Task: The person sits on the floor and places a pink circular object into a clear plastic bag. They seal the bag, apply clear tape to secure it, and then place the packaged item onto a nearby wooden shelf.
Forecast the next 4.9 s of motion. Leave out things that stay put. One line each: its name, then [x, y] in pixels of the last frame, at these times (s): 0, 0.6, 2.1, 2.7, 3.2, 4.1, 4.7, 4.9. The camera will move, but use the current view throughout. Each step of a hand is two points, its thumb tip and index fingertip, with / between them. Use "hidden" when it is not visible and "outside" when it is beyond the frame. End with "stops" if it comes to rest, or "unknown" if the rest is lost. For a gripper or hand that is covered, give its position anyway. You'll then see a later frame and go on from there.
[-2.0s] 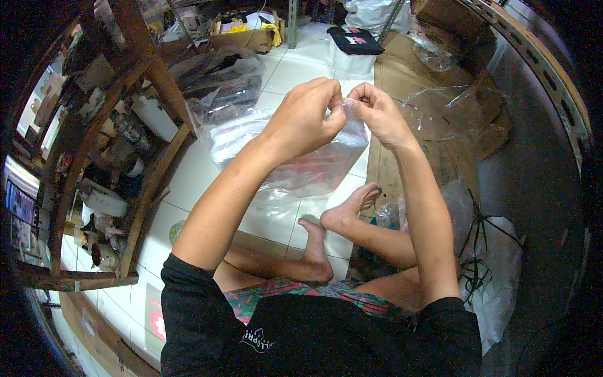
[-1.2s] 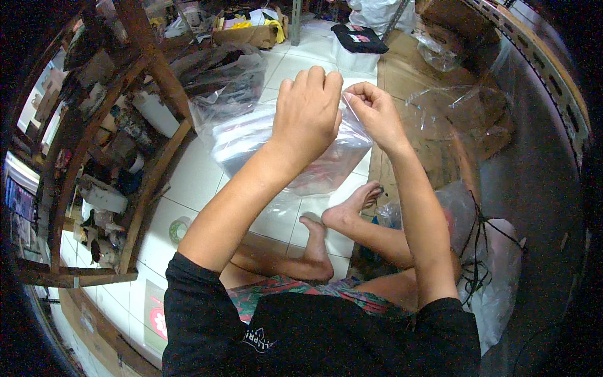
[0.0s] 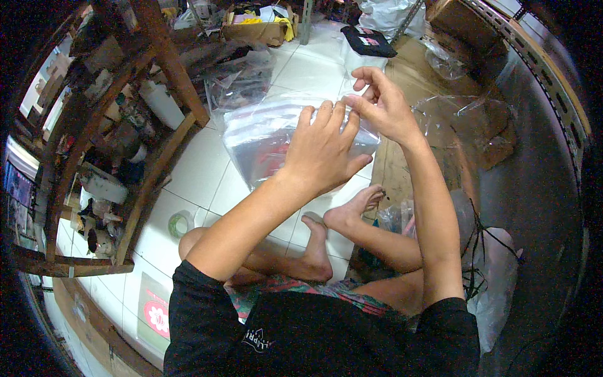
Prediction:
left hand: [364, 160]/[353, 113] [363, 162]/[353, 112] [239, 112]/[213, 95] [234, 106]/[228, 96] [238, 89]/[218, 65] [243, 106]/[238, 94] [255, 100]/[252, 90] [257, 96]/[257, 80]
right hand: [353, 88]/[356, 84] [345, 76]/[347, 75] [353, 106]/[352, 103] stops

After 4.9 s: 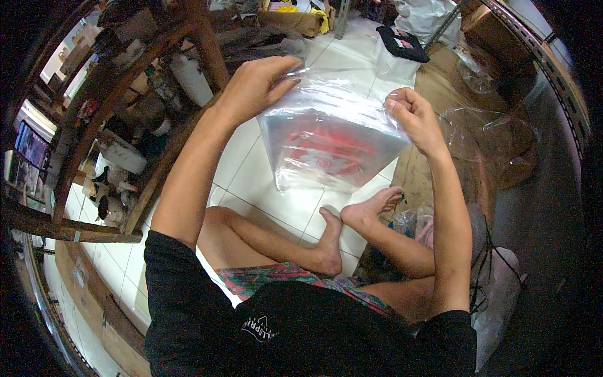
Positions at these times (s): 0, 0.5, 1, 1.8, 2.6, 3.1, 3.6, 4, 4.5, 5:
left hand: [295, 81]/[297, 66] [290, 81]/[291, 71] [299, 65]/[297, 59] [294, 77]/[291, 73] [298, 69]/[318, 46] [314, 62]/[310, 50] [296, 80]/[292, 80] [300, 79]/[294, 80] [301, 83]/[293, 79] [302, 111]/[301, 77]

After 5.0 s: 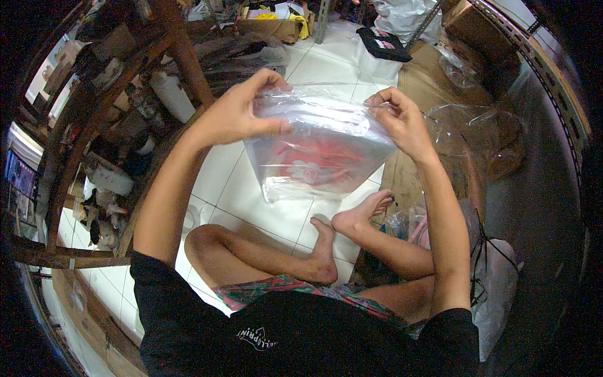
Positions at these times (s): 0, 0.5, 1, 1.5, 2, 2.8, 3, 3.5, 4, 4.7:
left hand: [286, 126]/[283, 90] [287, 111]/[273, 77] [313, 142]/[314, 103] [269, 92]/[272, 84] [282, 88]/[273, 77] [311, 137]/[299, 107] [308, 135]/[299, 106] [307, 126]/[301, 97] [285, 123]/[287, 104] [264, 102]/[280, 82]
right hand: [375, 113]/[373, 105] [374, 110]/[373, 105] [376, 111]/[375, 105] [378, 109]/[376, 105] [377, 110]/[375, 105] [361, 113]/[356, 93] [331, 97]/[330, 78] [317, 104]/[307, 95] [320, 120]/[307, 105] [323, 130]/[309, 113]

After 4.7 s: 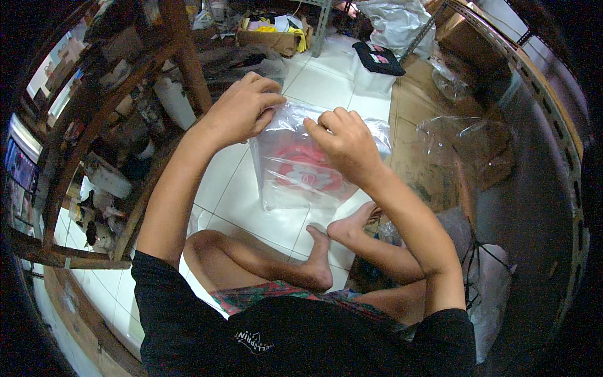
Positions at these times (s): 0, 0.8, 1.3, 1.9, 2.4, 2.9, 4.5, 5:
left hand: [267, 112]/[281, 94] [276, 109]/[277, 100] [276, 112]/[271, 114] [278, 108]/[274, 96] [271, 110]/[268, 105] [275, 120]/[295, 95] [280, 136]/[281, 128] [277, 133]/[266, 98]
right hand: [321, 140]/[309, 124] [368, 124]/[363, 114] [367, 122]/[368, 116] [368, 127]/[367, 117] [367, 124]/[361, 112] [371, 127]/[365, 125] [338, 145]/[342, 125] [332, 126]/[307, 107]

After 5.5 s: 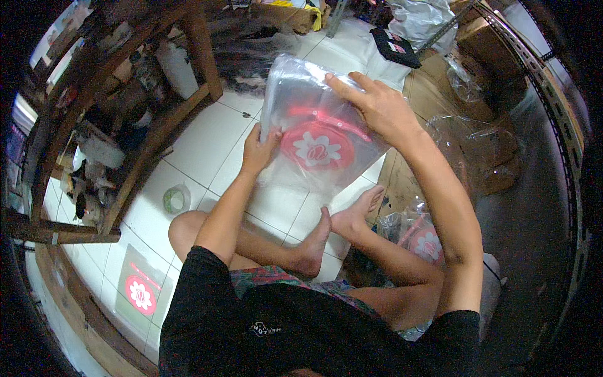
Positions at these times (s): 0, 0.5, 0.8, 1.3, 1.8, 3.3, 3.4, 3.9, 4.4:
clear plastic package with pink flower design: [320, 130] [289, 166] [288, 176] [289, 174] stops
left hand: [278, 130]/[272, 125] [299, 134]/[285, 127] [317, 159]/[321, 135] [343, 177]/[348, 157] [346, 176]/[344, 170] [346, 188]/[344, 184] [347, 189]/[344, 184] [352, 195]/[344, 189] [345, 191]/[338, 185]
right hand: [357, 100]/[331, 77] [348, 157]/[349, 147] [346, 170]/[349, 167] [353, 164]/[352, 162] [361, 166]/[360, 166] [347, 198]/[352, 198] [348, 198]/[350, 199] [345, 199]/[352, 201] [350, 195]/[351, 197]

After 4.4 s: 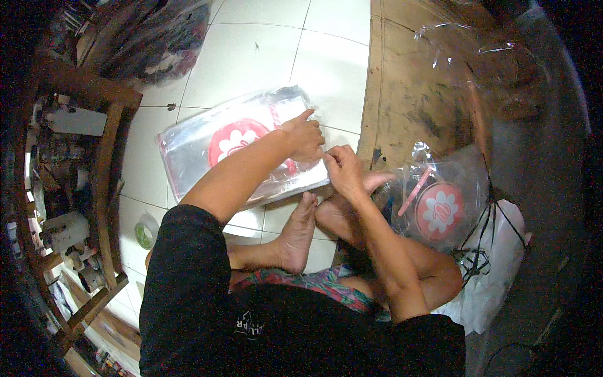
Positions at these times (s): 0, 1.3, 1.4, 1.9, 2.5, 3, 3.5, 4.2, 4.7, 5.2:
clear plastic package with pink flower design: [243, 150] [242, 156] [241, 155] [241, 157] [238, 157] [238, 157] [224, 159] [213, 166] stops
left hand: [320, 153]/[310, 145] [303, 100]/[309, 94] [302, 101]/[316, 94] [293, 112]/[300, 109] [283, 120]/[290, 115] [310, 144]/[294, 115] [283, 167]/[283, 129] [257, 196]/[278, 159] [254, 201]/[253, 170] [256, 224]/[245, 217]
right hand: [328, 156]/[330, 157] [316, 169]/[317, 163] [314, 169]/[317, 164] [312, 172]/[314, 166] [309, 174]/[312, 167] [296, 183]/[297, 173] [295, 159]/[292, 145] [282, 165]/[281, 128] [274, 174]/[289, 136] [271, 175]/[290, 140]

